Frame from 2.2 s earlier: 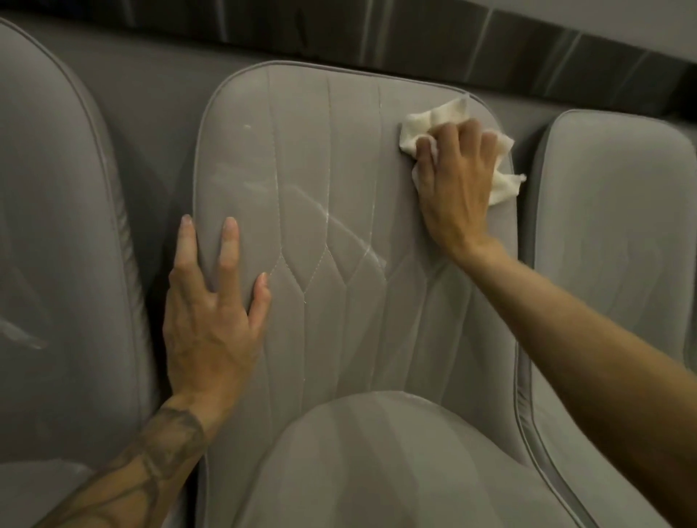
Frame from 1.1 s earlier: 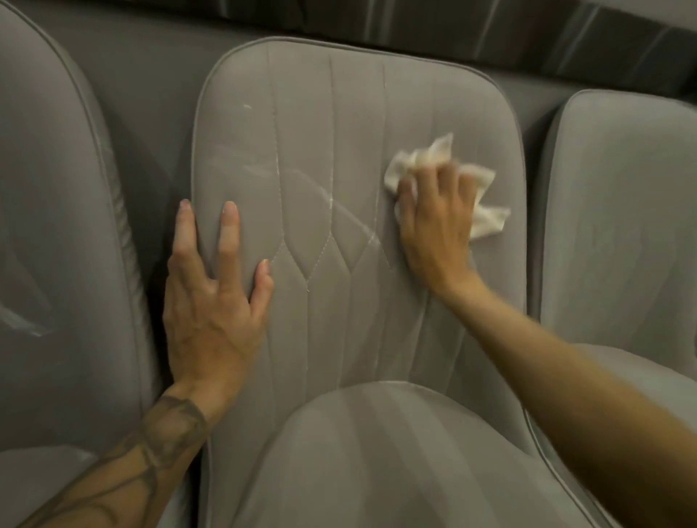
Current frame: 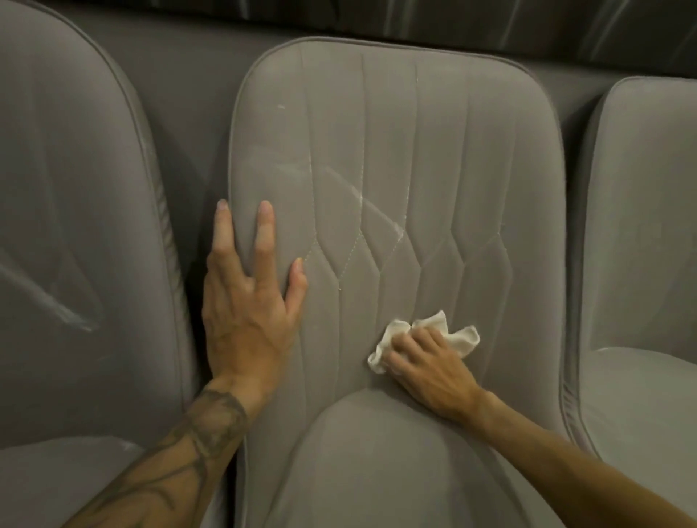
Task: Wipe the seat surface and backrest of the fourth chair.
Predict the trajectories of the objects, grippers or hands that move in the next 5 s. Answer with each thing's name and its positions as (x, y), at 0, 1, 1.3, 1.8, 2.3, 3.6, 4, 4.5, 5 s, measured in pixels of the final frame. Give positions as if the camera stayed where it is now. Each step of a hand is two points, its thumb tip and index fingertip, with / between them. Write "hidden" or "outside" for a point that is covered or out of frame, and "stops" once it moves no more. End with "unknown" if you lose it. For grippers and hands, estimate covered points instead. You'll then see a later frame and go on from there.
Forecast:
white wiping cloth: (423, 340) (416, 195) (442, 71) (417, 185) (407, 247) (383, 175) (376, 220) (360, 309) (355, 356)
left hand: (290, 257)/(257, 207) (290, 257)/(255, 207) (290, 258)/(255, 208) (290, 258)/(255, 209) (289, 256)/(255, 207) (288, 256)/(255, 208) (287, 258)/(254, 209) (279, 256)/(255, 206) (274, 255)/(253, 206)
right hand: (392, 361)/(389, 352) (381, 210)/(384, 201) (413, 38)/(426, 37) (384, 185)/(392, 185) (373, 254)/(379, 245) (342, 186)/(347, 168) (340, 234)/(343, 222) (328, 333)/(327, 322) (327, 389)/(325, 382)

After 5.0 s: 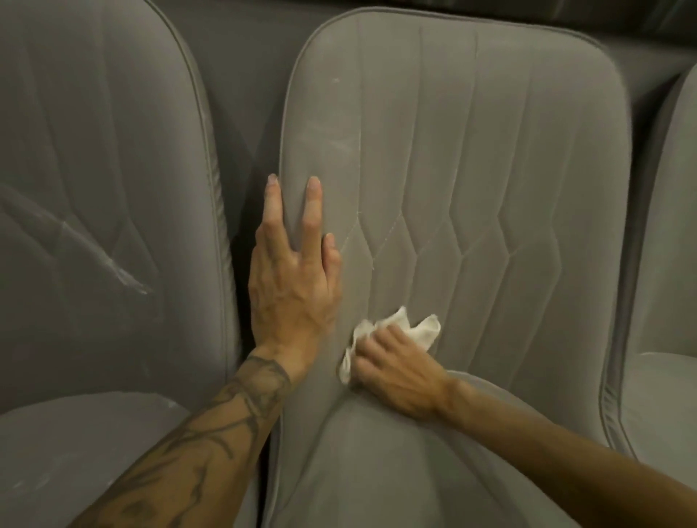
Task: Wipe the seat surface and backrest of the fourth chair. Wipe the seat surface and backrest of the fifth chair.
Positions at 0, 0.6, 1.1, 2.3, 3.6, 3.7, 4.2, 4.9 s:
white wiping cloth: (388, 340) (408, 253) (354, 108) (323, 173) (364, 457) (429, 443) (475, 396) (441, 385)
left hand: (320, 233)/(303, 182) (322, 235)/(304, 182) (250, 223)/(242, 181) (227, 247)/(197, 182) (229, 241)/(196, 182) (231, 294)/(199, 243) (282, 496)/(263, 455) (285, 499)/(265, 460)
right hand: (359, 369)/(358, 362) (371, 266)/(370, 254) (306, 118)/(315, 100) (289, 180)/(301, 171) (332, 473)/(343, 466) (392, 447)/(396, 444) (443, 372)/(440, 378) (411, 384)/(407, 391)

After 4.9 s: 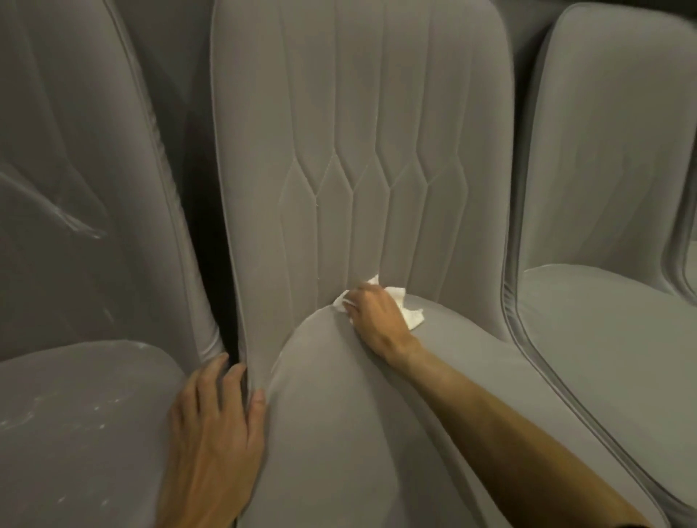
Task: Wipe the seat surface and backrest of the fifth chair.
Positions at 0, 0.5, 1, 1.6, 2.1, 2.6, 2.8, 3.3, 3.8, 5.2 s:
white wiping cloth: (380, 304) (333, 343) (410, 333) (311, 401) (231, 487) (209, 471) (182, 438) (178, 426) (76, 461) (54, 406)
left hand: (252, 394)/(233, 374) (249, 394)/(236, 376) (246, 398)/(234, 382) (223, 410)/(223, 392) (141, 468)/(149, 459) (56, 493)/(58, 485) outside outside outside outside
right hand: (356, 306)/(353, 313) (318, 351)/(318, 358) (389, 332)/(387, 337) (267, 395)/(272, 395) (177, 468)/(180, 465) (164, 461)/(163, 457) (118, 442)/(146, 424) (122, 420)/(150, 408) (16, 456)/(53, 441) (0, 398)/(36, 385)

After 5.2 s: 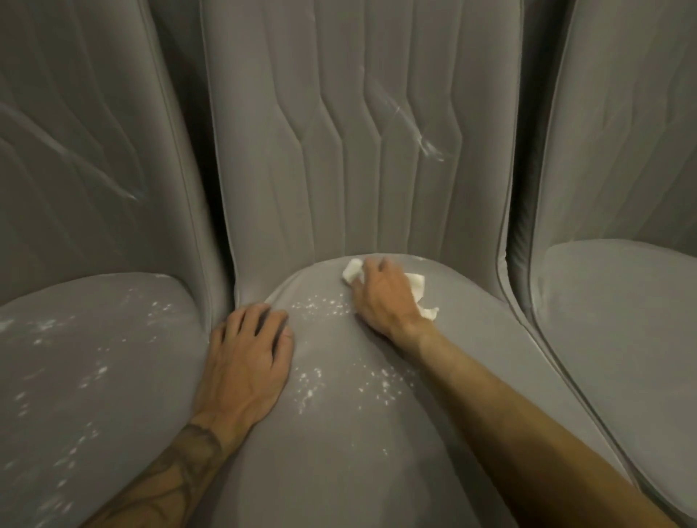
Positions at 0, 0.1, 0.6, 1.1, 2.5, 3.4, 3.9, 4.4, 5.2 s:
white wiping cloth: (389, 287) (388, 295) (381, 298) (408, 290) (423, 314) (447, 341) (469, 334) (502, 338) (500, 381)
right hand: (361, 276)/(369, 273) (361, 284)/(371, 284) (354, 286)/(363, 285) (381, 280)/(391, 282) (394, 305)/(405, 309) (416, 331)/(426, 332) (442, 331)/(452, 334) (482, 333)/(494, 338) (471, 374)/(478, 373)

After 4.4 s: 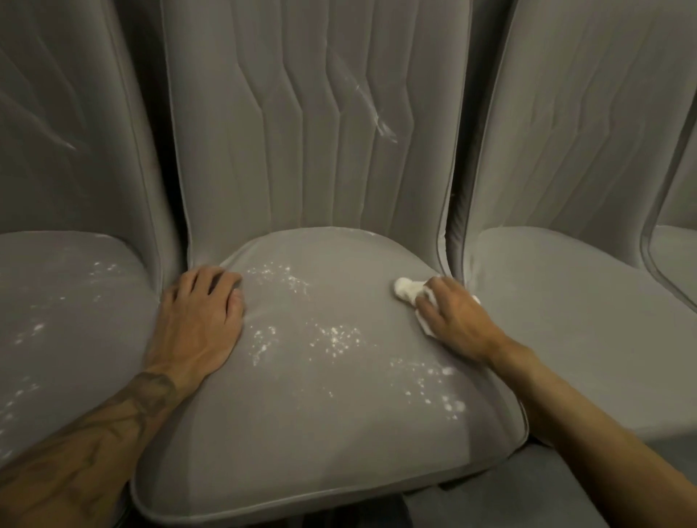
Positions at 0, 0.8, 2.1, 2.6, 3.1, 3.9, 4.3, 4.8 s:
white wiping cloth: (436, 302) (430, 335) (399, 376) (402, 377) (424, 394) (395, 368) (374, 350) (386, 311)
right hand: (420, 297)/(430, 302) (408, 330)/(414, 330) (372, 366)/(378, 370) (377, 372)/(381, 377) (398, 380)/(401, 386) (373, 361)/(377, 363) (348, 343)/(357, 345) (362, 296)/(371, 302)

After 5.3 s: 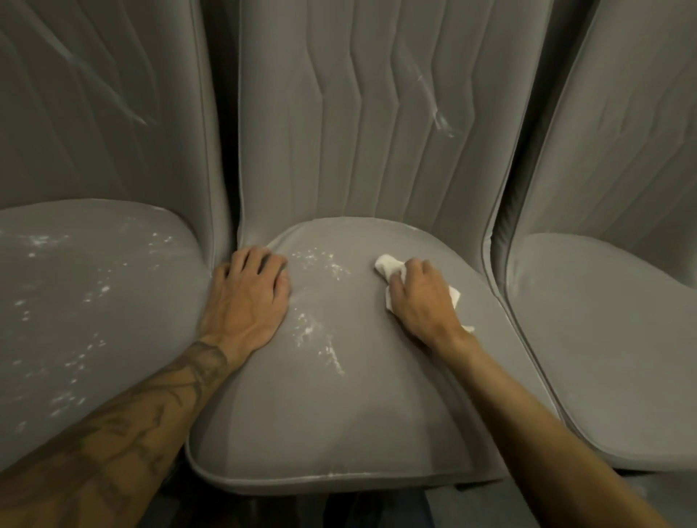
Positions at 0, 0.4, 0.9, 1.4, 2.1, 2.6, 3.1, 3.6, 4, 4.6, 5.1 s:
white wiping cloth: (418, 288) (404, 280) (407, 254) (381, 244) (317, 265) (303, 248) (299, 250) (294, 269) (332, 274) (306, 316) (295, 336)
left hand: (280, 273)/(279, 267) (278, 275)/(278, 268) (277, 276)/(279, 268) (276, 276)/(278, 270) (226, 282)/(221, 272) (221, 289)/(222, 272) (216, 291)/(219, 274) (210, 293)/(217, 277) stops
right hand: (399, 271)/(408, 276) (386, 266)/(394, 271) (392, 240)/(399, 244) (368, 229)/(377, 232) (296, 257)/(307, 262) (283, 241)/(294, 242) (279, 240)/(291, 241) (268, 257)/(280, 258) (314, 259)/(328, 265) (279, 303)/(294, 309) (267, 320)/(281, 328)

